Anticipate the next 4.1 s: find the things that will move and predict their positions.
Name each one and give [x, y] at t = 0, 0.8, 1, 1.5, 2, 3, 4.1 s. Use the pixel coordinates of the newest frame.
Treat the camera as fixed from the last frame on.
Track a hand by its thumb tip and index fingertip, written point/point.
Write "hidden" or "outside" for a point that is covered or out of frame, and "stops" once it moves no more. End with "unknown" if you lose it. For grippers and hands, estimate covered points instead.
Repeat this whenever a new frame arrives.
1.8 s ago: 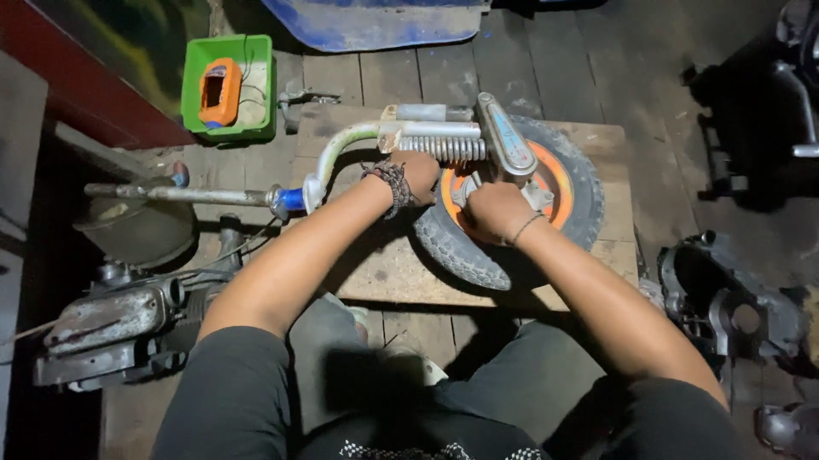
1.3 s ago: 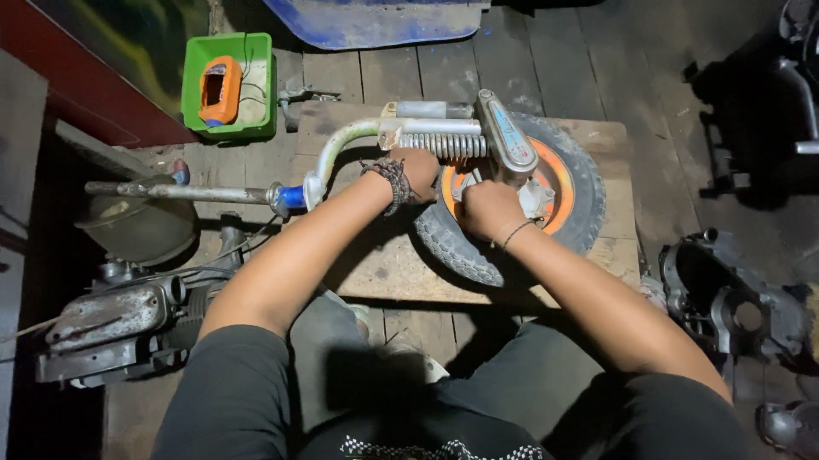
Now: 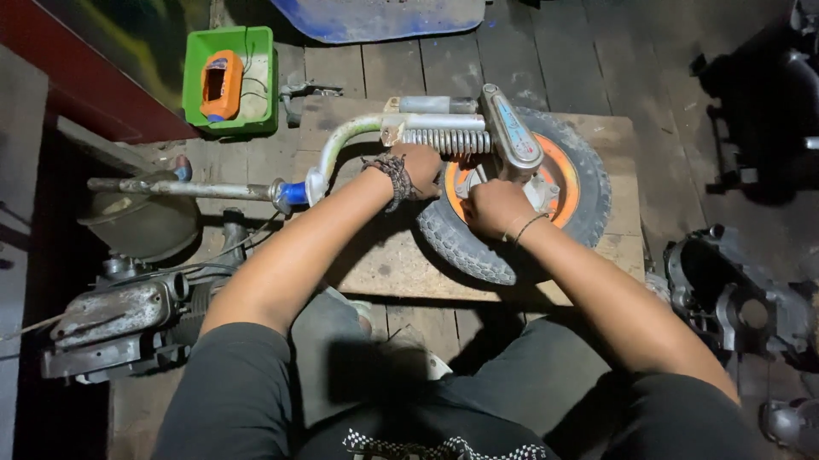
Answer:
right hand: [469, 215]/[480, 211] [460, 195]/[475, 201] [461, 181]/[474, 192] [477, 174]/[483, 178] [463, 189]/[473, 197] [470, 175]/[474, 177] [471, 177]/[480, 182]

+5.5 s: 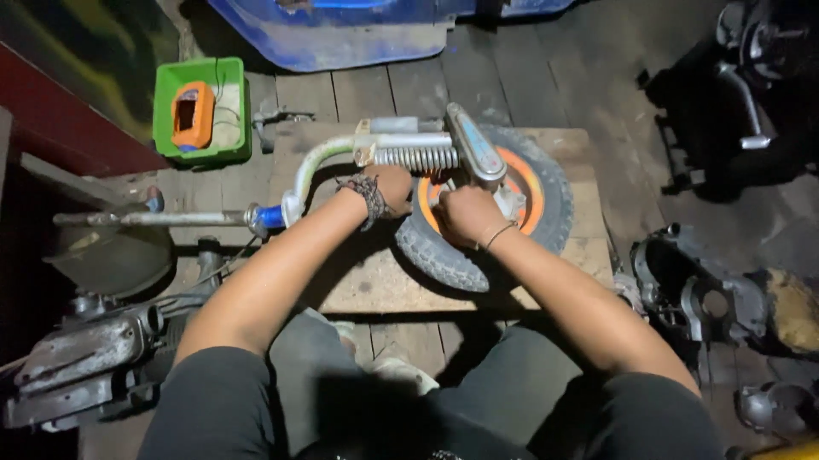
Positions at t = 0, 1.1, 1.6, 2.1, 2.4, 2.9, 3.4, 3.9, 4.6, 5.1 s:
scooter front fork with orange-rimmed wheel: [439, 175] [429, 169] stops
left hand: [411, 205]/[390, 202] [421, 205]/[410, 195] [422, 212]/[407, 205] [423, 218]/[401, 214] [414, 211]/[402, 214] [414, 206]/[404, 212] [415, 209]/[407, 209] [412, 204]/[401, 208] [410, 192]/[405, 191] [401, 186]/[386, 190]
right hand: [443, 212]/[451, 211] [454, 226]/[464, 224] [446, 224]/[458, 227] [432, 224]/[443, 228] [461, 230]/[471, 232] [454, 222]/[463, 232] [441, 221]/[451, 226] [454, 228]/[459, 226] [442, 218]/[451, 220] [425, 214]/[428, 213]

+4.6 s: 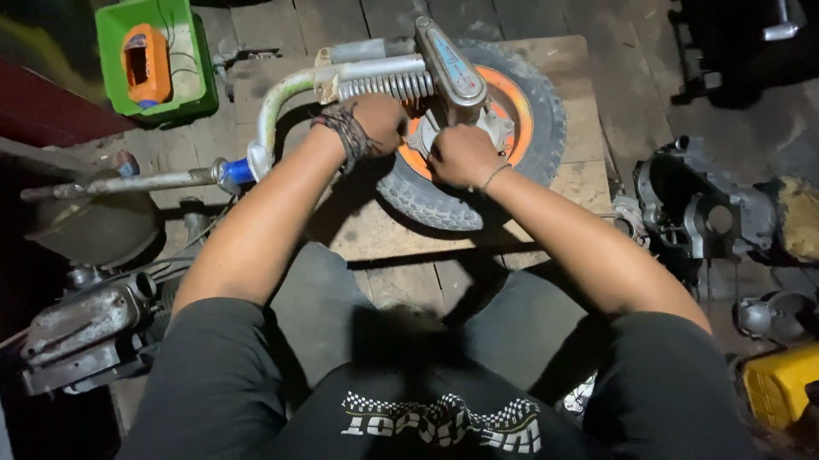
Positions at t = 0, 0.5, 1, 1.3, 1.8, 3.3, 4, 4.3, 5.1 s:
small dark piece of sandpaper: hidden hidden hidden [429, 158] [427, 158] [420, 157] [440, 160] [466, 163] [463, 165]
left hand: [398, 134]/[392, 133] [387, 127]/[371, 134] [390, 130]/[374, 139] [393, 134]/[383, 139] [399, 138]/[390, 136] [392, 131]/[383, 134] [397, 134]/[390, 136] stops
right hand: [435, 161]/[446, 162] [416, 157]/[420, 155] [432, 172]/[439, 173] [430, 148]/[433, 151] [428, 157]/[430, 159] [420, 151]/[423, 154] [445, 145]/[449, 149] [471, 153]/[475, 152] [468, 153]/[471, 156]

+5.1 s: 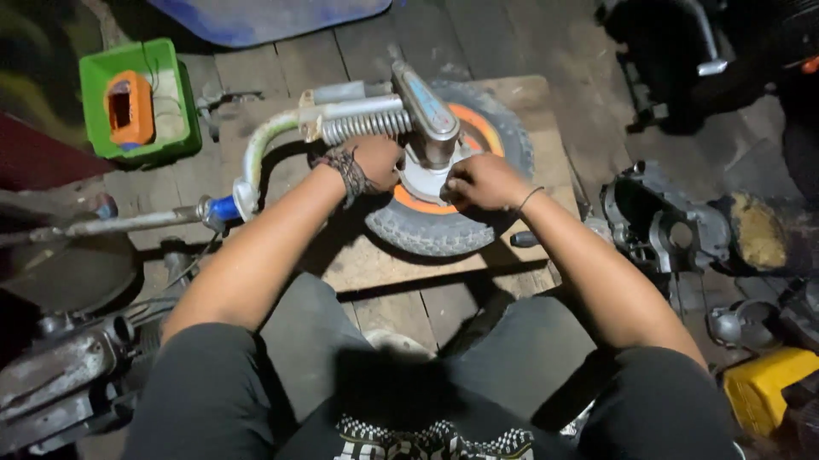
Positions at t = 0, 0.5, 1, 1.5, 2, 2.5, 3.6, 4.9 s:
small dark piece of sandpaper: [449, 194] [446, 193] [441, 194] [424, 189] [415, 189] hidden hidden hidden
left hand: [393, 166]/[379, 173] [397, 171]/[393, 171] [398, 171]/[385, 176] [399, 181]/[384, 181] [399, 188]/[388, 183] [398, 182]/[390, 180] [399, 178]/[384, 184] [416, 132]/[424, 110]
right hand: [454, 183]/[457, 186] [448, 192]/[450, 194] [445, 186]/[453, 188] [424, 180]/[434, 183] [420, 175]/[422, 176] [457, 191]/[459, 189] [451, 201]/[453, 194] [475, 122]/[479, 120]

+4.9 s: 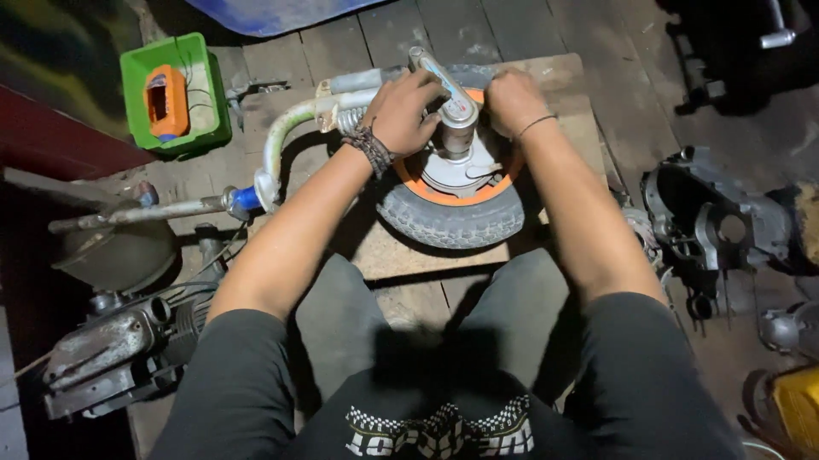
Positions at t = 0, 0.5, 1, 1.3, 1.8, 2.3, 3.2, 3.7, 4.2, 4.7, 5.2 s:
small dark piece of sandpaper: hidden [518, 111] [520, 104] [522, 99] [524, 90] [497, 116] [511, 102] [522, 79] [511, 89] hidden hidden
right hand: [496, 103]/[501, 101] [519, 130]/[530, 118] [492, 105]/[494, 101] [498, 126]/[504, 116] [522, 105]/[522, 94] [502, 121]/[506, 111] [510, 112]/[514, 103] [520, 86]/[529, 83] [507, 103]/[518, 81] [508, 121]/[506, 116] [503, 121]/[503, 117]

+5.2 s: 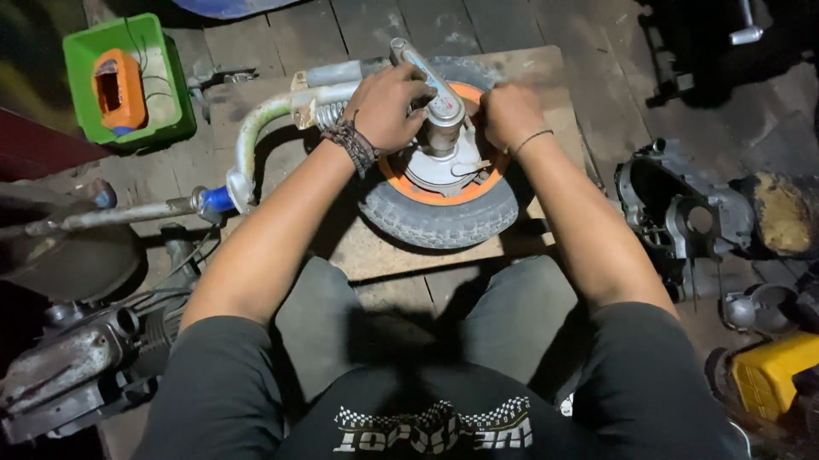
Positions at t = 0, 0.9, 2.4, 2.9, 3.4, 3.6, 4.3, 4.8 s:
small dark piece of sandpaper: hidden hidden [487, 91] [509, 80] [502, 77] [500, 76] [500, 80] [500, 83]
right hand: [490, 116]/[489, 111] [473, 83]/[473, 86] [482, 106]/[492, 93] [505, 90]/[511, 80] [474, 100]/[474, 97] [504, 81]/[504, 72] [482, 88]/[491, 76] [504, 88]/[508, 83]

